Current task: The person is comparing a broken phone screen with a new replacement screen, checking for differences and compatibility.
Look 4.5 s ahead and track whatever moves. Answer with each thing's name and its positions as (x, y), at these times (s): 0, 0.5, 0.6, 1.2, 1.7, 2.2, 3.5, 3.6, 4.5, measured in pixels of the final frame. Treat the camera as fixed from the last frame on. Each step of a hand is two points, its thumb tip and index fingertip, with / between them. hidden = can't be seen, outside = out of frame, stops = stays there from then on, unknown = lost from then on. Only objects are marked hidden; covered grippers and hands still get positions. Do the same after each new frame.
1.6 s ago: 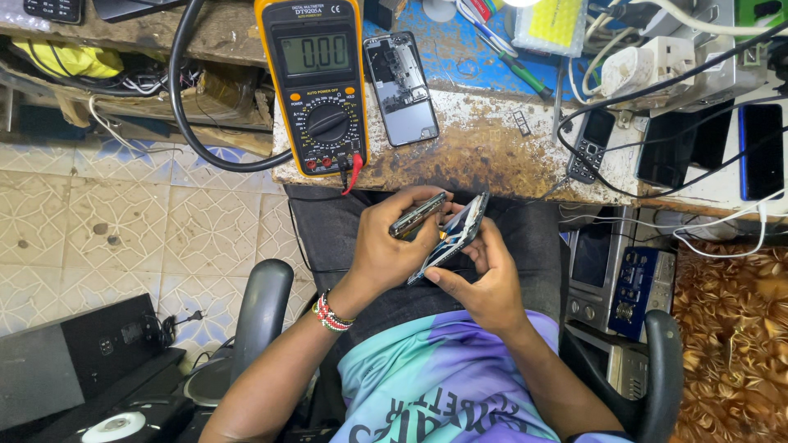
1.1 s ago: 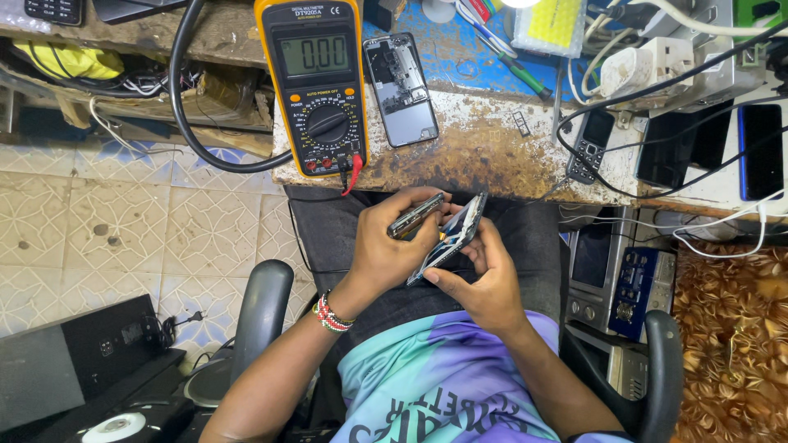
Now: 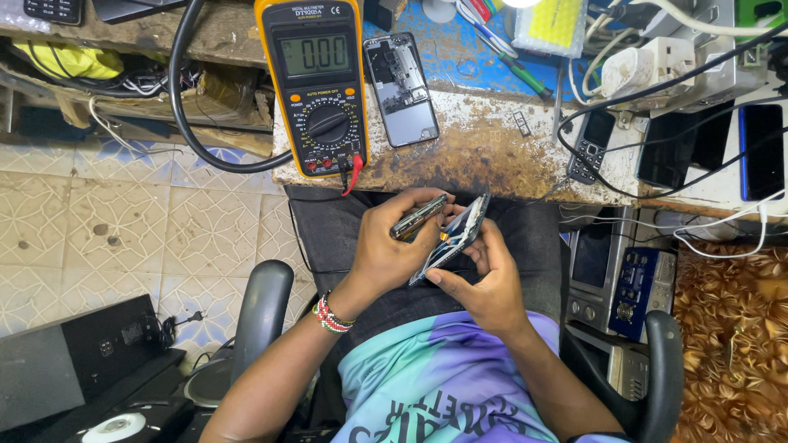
black phone screen with orange flex cable: (419, 218) (418, 218) (417, 218) (414, 217) (416, 217) (414, 213) (397, 232) (398, 234) (404, 238)
opened phone frame with exposed internals: (456, 235) (455, 235) (456, 235) (452, 237) (453, 236) (449, 232) (411, 227) (412, 225) (416, 221)
left hand: (439, 222)/(447, 203) (440, 223)/(448, 204) (438, 223)/(446, 204) (432, 226)/(443, 205) (436, 225)/(446, 200) (439, 221)/(445, 197) (409, 188)/(421, 187) (408, 189)/(421, 187) (398, 192)/(431, 184)
right hand: (424, 280)/(455, 217) (424, 280)/(455, 216) (424, 280)/(454, 218) (419, 281)/(450, 217) (421, 280)/(452, 218) (421, 278)/(451, 214) (415, 283)/(442, 205) (423, 292)/(443, 216) (412, 287)/(432, 224)

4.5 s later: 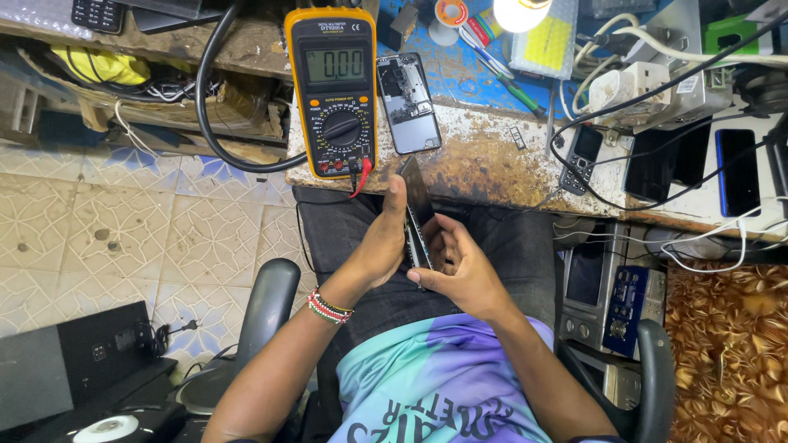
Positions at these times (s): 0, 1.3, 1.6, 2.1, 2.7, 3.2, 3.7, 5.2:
black phone screen with orange flex cable: (410, 234) (418, 223) (416, 223) (410, 232) (415, 231) (411, 219) (411, 216) (405, 213)
opened phone frame with exposed internals: (421, 218) (438, 214) (438, 214) (435, 215) (438, 214) (434, 206) (431, 202) (421, 209)
left hand: (409, 183)/(436, 183) (398, 215)/(415, 171) (406, 223)/(413, 186) (408, 247)/(403, 203) (422, 239)/(411, 188) (425, 231)/(407, 182) (430, 228)/(407, 179) (413, 214)/(392, 185)
right hand: (415, 283)/(435, 225) (432, 283)/(435, 226) (433, 287)/(431, 230) (428, 294)/(426, 234) (429, 291)/(425, 237) (428, 277)/(427, 221) (427, 274)/(425, 216) (427, 283)/(420, 222)

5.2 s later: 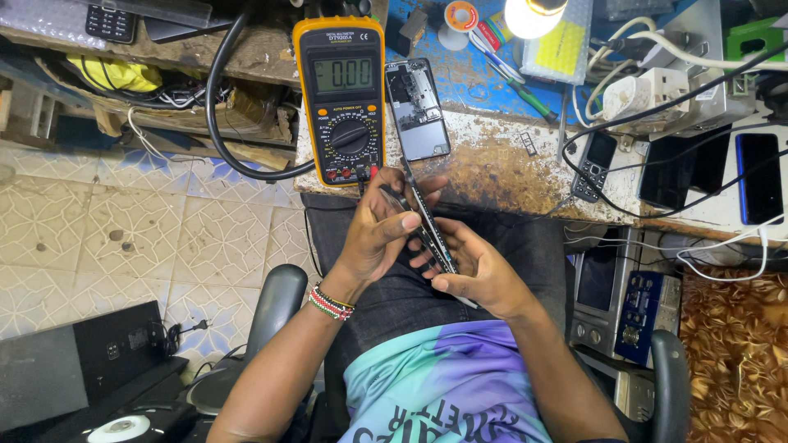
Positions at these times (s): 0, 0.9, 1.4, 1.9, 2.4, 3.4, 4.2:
left hand: (420, 226)/(399, 195) (415, 220)/(393, 193) (420, 218)/(393, 195) (430, 220)/(397, 196) (432, 219)/(398, 196) (437, 224)/(401, 200) (435, 218)/(400, 193)
right hand: (434, 294)/(428, 231) (437, 290)/(424, 239) (466, 244)/(473, 219) (443, 237)/(438, 229) (445, 236)/(443, 231) stops

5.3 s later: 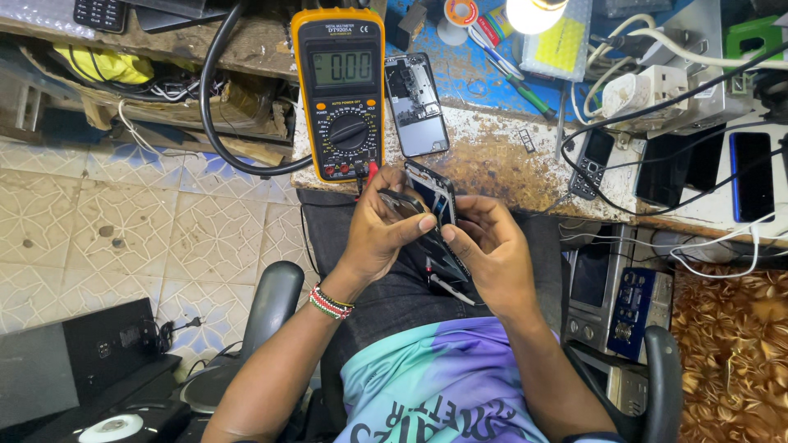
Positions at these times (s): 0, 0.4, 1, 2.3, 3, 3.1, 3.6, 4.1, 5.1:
left hand: (434, 223)/(399, 197) (435, 235)/(401, 199) stops

